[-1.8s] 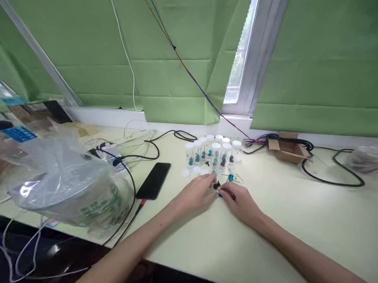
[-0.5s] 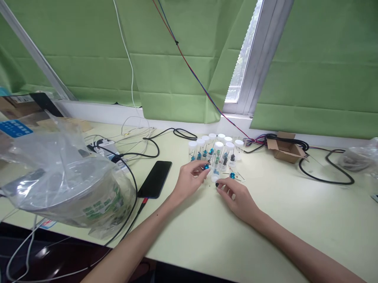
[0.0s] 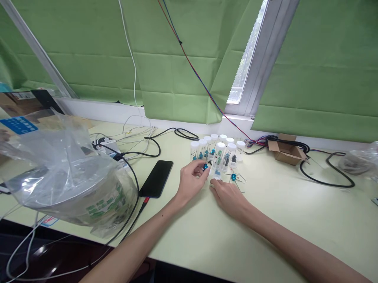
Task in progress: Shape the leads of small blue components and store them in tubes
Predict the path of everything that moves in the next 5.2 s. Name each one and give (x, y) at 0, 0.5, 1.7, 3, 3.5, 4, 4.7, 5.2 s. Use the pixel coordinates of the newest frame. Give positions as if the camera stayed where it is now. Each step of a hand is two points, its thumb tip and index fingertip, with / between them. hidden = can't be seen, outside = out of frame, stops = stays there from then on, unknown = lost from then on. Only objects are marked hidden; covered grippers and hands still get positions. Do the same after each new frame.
small blue component with metal leads: (205, 167) (205, 168) (219, 181) (224, 189) (224, 191) stops
left hand: (210, 169)/(208, 166) (210, 170)/(208, 168) (224, 183)/(224, 182) (229, 178)/(225, 189) stops
right hand: (213, 187)/(213, 189) (216, 186)/(214, 189) (228, 180)/(227, 186) (229, 182)/(229, 190) (227, 184)/(230, 193) stops

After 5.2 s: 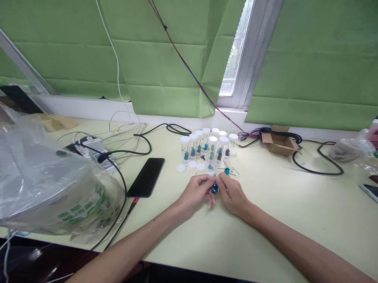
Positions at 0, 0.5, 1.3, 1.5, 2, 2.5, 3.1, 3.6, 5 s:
small blue component with metal leads: (214, 189) (214, 188) (215, 189) (216, 190) (217, 192) (217, 193) (219, 196) (206, 177) (208, 179)
thin silver metal tool: hidden hidden hidden (234, 182) hidden hidden hidden hidden (215, 180)
left hand: (220, 177)/(217, 188) (219, 177)/(217, 187) (219, 178)/(217, 189) (221, 179)/(217, 190) (223, 181)/(218, 193) (224, 182)/(218, 194) (224, 184)/(219, 196) (207, 167)/(207, 176) (210, 169)/(209, 180)

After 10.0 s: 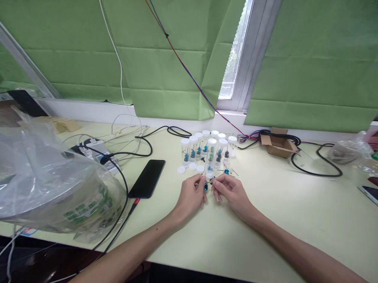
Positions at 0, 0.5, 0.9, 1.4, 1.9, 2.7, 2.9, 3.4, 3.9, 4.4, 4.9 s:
small blue component with metal leads: (206, 187) (207, 188) (206, 187) (205, 185) (204, 179) (204, 177) (207, 183) (206, 182) (206, 184) (207, 184) (210, 186)
left hand: (208, 176)/(209, 188) (210, 177)/(208, 189) (209, 176)/(208, 187) (208, 173)/(206, 185) (215, 179)/(208, 180) (211, 178)/(208, 175) (211, 176)/(209, 176) (209, 175)/(208, 180) (210, 175)/(209, 182) (210, 175)/(208, 184) (213, 179)/(212, 185)
right hand: (215, 181)/(215, 187) (217, 178)/(217, 188) (220, 174)/(216, 182) (220, 171)/(218, 179) (223, 171)/(220, 178) (223, 170)/(219, 178) (223, 170)/(220, 178) (223, 172)/(218, 179) (222, 173)/(217, 179) (222, 173)/(218, 180) (225, 171)/(220, 180)

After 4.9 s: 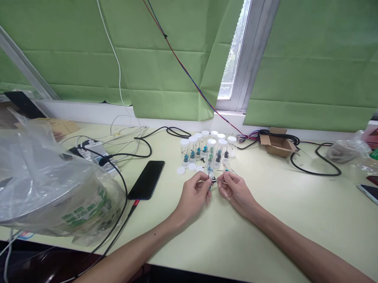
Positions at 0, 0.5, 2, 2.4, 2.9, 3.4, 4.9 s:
small blue component with metal leads: (210, 186) (207, 183) (208, 186) (208, 187) (205, 184) (202, 182) (205, 183)
right hand: (225, 172)/(220, 181) (223, 172)/(222, 182) (220, 175)/(222, 180) (220, 175)/(223, 186) (218, 176)/(222, 187) (219, 174)/(220, 183) (221, 173)/(223, 184)

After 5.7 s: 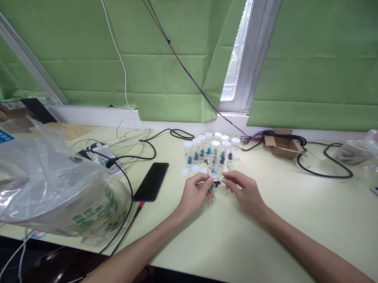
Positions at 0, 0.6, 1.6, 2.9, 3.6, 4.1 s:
right hand: (225, 180)/(222, 178) (225, 180)/(225, 186) (222, 178)/(226, 190) (224, 182)/(221, 187) (222, 177)/(228, 191) (225, 176)/(227, 190)

